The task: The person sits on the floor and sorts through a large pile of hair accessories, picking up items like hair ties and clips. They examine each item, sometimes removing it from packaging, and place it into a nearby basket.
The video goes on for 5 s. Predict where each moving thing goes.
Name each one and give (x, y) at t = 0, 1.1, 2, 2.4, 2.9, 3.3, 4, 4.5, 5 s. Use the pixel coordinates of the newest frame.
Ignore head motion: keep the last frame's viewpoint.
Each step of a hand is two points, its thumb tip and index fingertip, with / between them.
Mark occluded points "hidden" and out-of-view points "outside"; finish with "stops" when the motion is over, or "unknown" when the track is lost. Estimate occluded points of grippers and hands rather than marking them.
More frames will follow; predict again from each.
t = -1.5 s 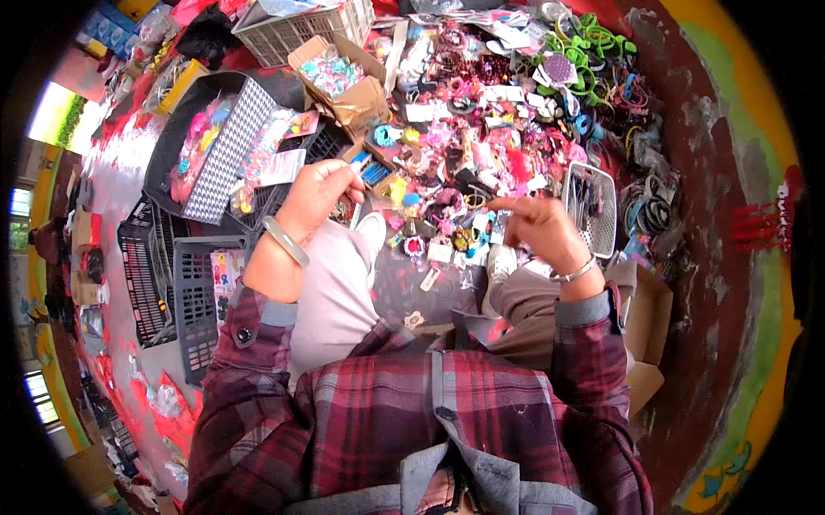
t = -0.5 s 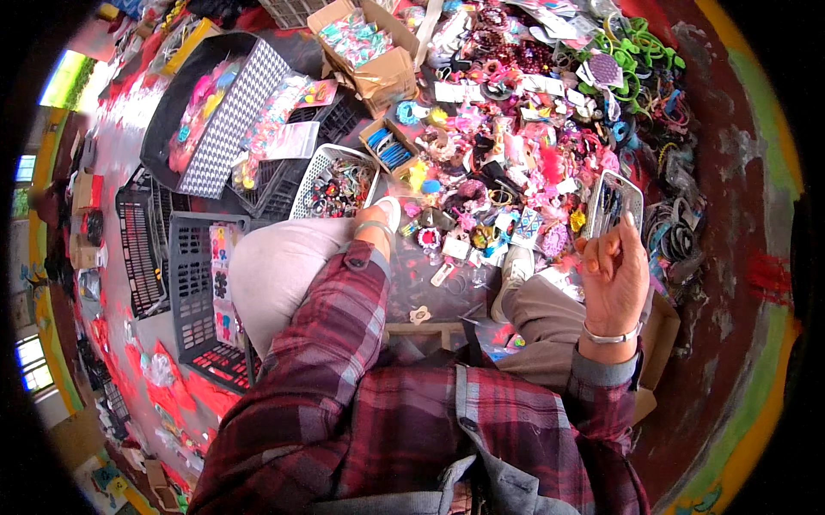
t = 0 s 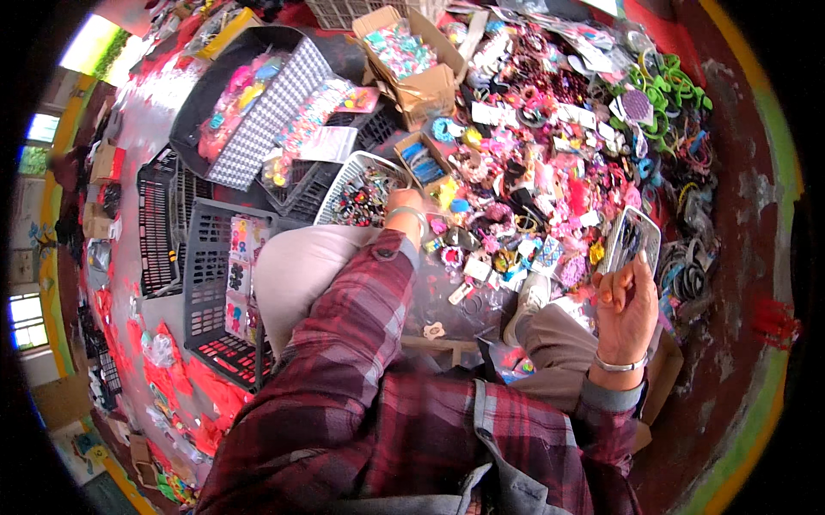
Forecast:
clear plastic zip bag: hidden (338, 146) (347, 152) (348, 147) (457, 160) (515, 173) (583, 147) (557, 143) (552, 144)
left hand: (416, 193)/(423, 195) (330, 159)/(337, 164) (331, 161)/(337, 160) (328, 160)/(333, 160) (318, 160)/(325, 163) (405, 125)/(422, 132) (526, 94)/(536, 104) (531, 90)/(541, 96) (504, 105)/(525, 112)
right hand: (647, 255)/(630, 286) (377, 164)/(375, 169) (362, 157)/(376, 166) (377, 159)/(375, 161) (464, 181)/(459, 182) (567, 235)/(561, 227) (607, 232)/(593, 227) (515, 266)/(515, 263) (515, 268)/(520, 260)

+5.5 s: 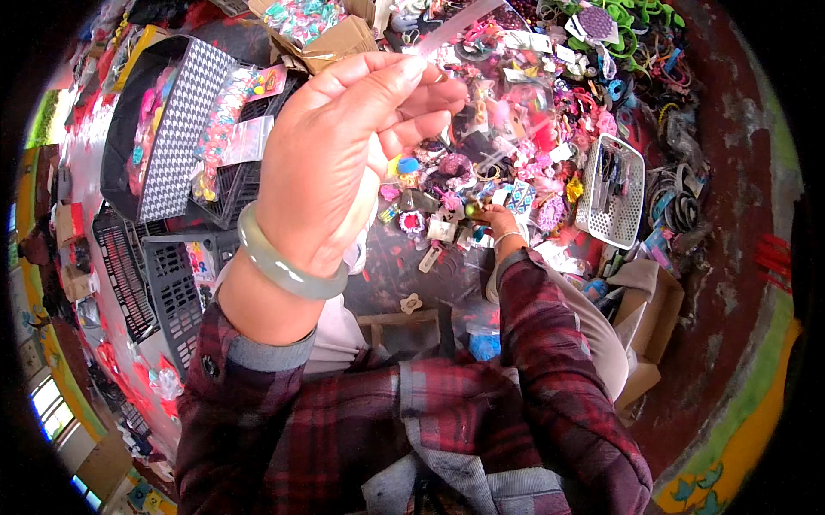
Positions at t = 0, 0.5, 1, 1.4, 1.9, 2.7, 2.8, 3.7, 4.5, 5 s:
clear plastic zip bag: (487, 90) (485, 75) (486, 76) (487, 77) (525, 130) (545, 168) (545, 168) (519, 175) (525, 186) (521, 191)
yellow fuzzy hair tie: (474, 210) (483, 164) (473, 153) (484, 154) (603, 173) (600, 237) (600, 237) (575, 247) (567, 254) (564, 254)
left hand: (411, 60)/(441, 61) (388, 49)/(421, 57) unknown
right hand: (482, 210)/(483, 209) (501, 171)/(492, 148) (493, 165)/(483, 137) (502, 155)/(497, 143) (600, 117)/(589, 112) (608, 159)/(583, 163) (605, 161)/(581, 165) (564, 178)/(555, 165) (548, 187)/(545, 174) (551, 180)/(546, 174)

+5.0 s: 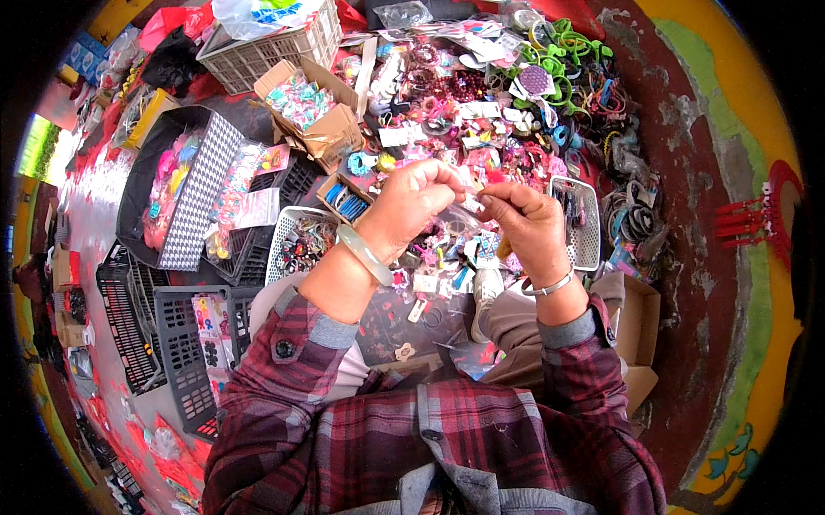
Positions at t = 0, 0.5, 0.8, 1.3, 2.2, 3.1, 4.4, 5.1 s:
yellow fuzzy hair tie: (504, 248) (508, 253) (506, 246) hidden hidden hidden (518, 194) (527, 201)
left hand: (451, 194)/(461, 190) (464, 182)/(474, 187) (464, 187)/(473, 186) (451, 189)/(455, 178) (480, 228)/(484, 194) (456, 207)/(464, 204) (448, 207)/(444, 204) (448, 208)/(447, 203)
right hand: (484, 203)/(481, 200) (475, 217)/(480, 206) (479, 218)/(481, 212) (506, 192)/(504, 184) (501, 227)/(504, 226) (489, 215)/(487, 212) (546, 184)/(521, 161) (536, 182)/(524, 180)

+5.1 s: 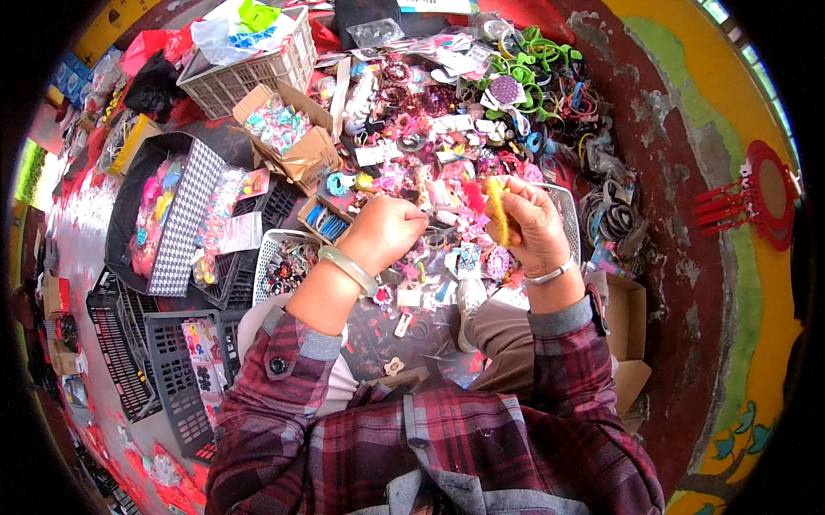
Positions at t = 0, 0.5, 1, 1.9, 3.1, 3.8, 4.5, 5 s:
clear plastic zip bag: (442, 236) (437, 234) (439, 239) (441, 229) (461, 217) (441, 228) (449, 218) (422, 192)
yellow fuzzy hair tie: (496, 211) (489, 197) (449, 222) (445, 239) (455, 241) (442, 250) (439, 239) (414, 205)
left hand: (423, 223)/(422, 218) (423, 217)/(417, 222) (434, 226)/(426, 232) (440, 215)/(444, 223) (431, 188)/(451, 193) (446, 218)/(459, 218) (438, 208)/(453, 203) (386, 172)/(404, 170)
right hand: (504, 192)/(492, 191) (500, 202)/(490, 185) (469, 227)/(459, 218) (471, 224)/(459, 213) (491, 192)/(473, 197) (457, 220)/(454, 206) (515, 181)/(515, 178) (512, 259)/(499, 254)

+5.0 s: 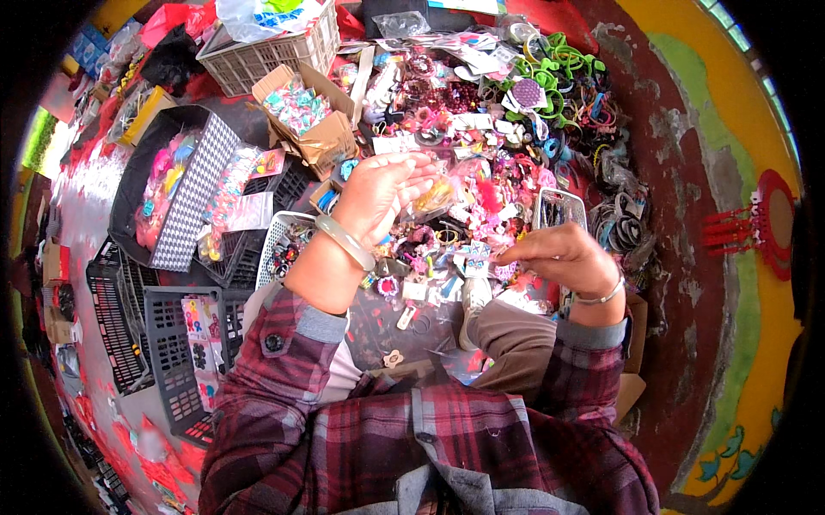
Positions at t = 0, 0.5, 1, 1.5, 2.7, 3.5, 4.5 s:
clear plastic zip bag: (445, 184) (457, 187) (473, 211) (477, 214) (474, 226) (469, 237) (465, 239)
yellow fuzzy hair tie: (436, 196) (447, 203) (466, 232) (470, 236) (467, 239) (464, 250) hidden
left hand: (410, 160)/(428, 160) (423, 163)/(440, 165) (445, 185)/(465, 185) (451, 188)/(466, 183) (471, 209)/(479, 191) (472, 233)/(469, 225) (463, 239)/(460, 229)
right hand: (530, 259)/(518, 252) (518, 211)/(525, 202) (506, 202)/(498, 186) (511, 197)/(503, 188) (482, 219)/(483, 216) (486, 234)/(485, 230) (488, 239)/(487, 234)

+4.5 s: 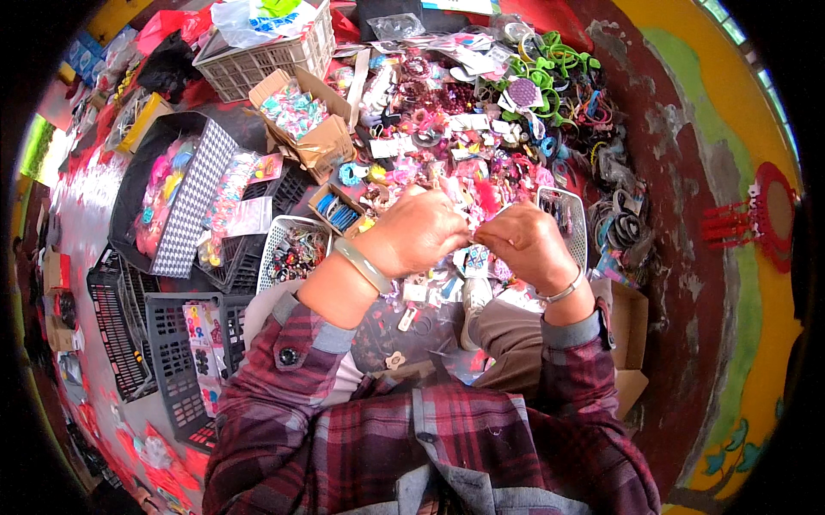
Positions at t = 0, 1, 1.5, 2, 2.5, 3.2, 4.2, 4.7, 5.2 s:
clear plastic zip bag: (464, 239) (469, 187) (466, 170) (464, 187) (320, 140) (135, 236) (170, 185) stops
yellow fuzzy hair tie: hidden (474, 195) (478, 174) (476, 186) (327, 134) (137, 233) (170, 185) stops
left hand: (462, 240)/(459, 230) (415, 162)/(429, 169) (411, 151)/(431, 156) (424, 166)/(441, 175) (280, 157)/(295, 155) (122, 243)/(127, 240) (166, 205)/(172, 207) (328, 238)/(325, 236) (345, 241)/(342, 242)
right hand: (486, 239)/(486, 234) (554, 176)/(521, 182) (518, 185)/(502, 182) (509, 191)/(498, 193) (494, 173)/(482, 178) (440, 194)/(435, 204) (451, 228)/(445, 238) (473, 334)/(470, 330) (492, 322)/(490, 315)

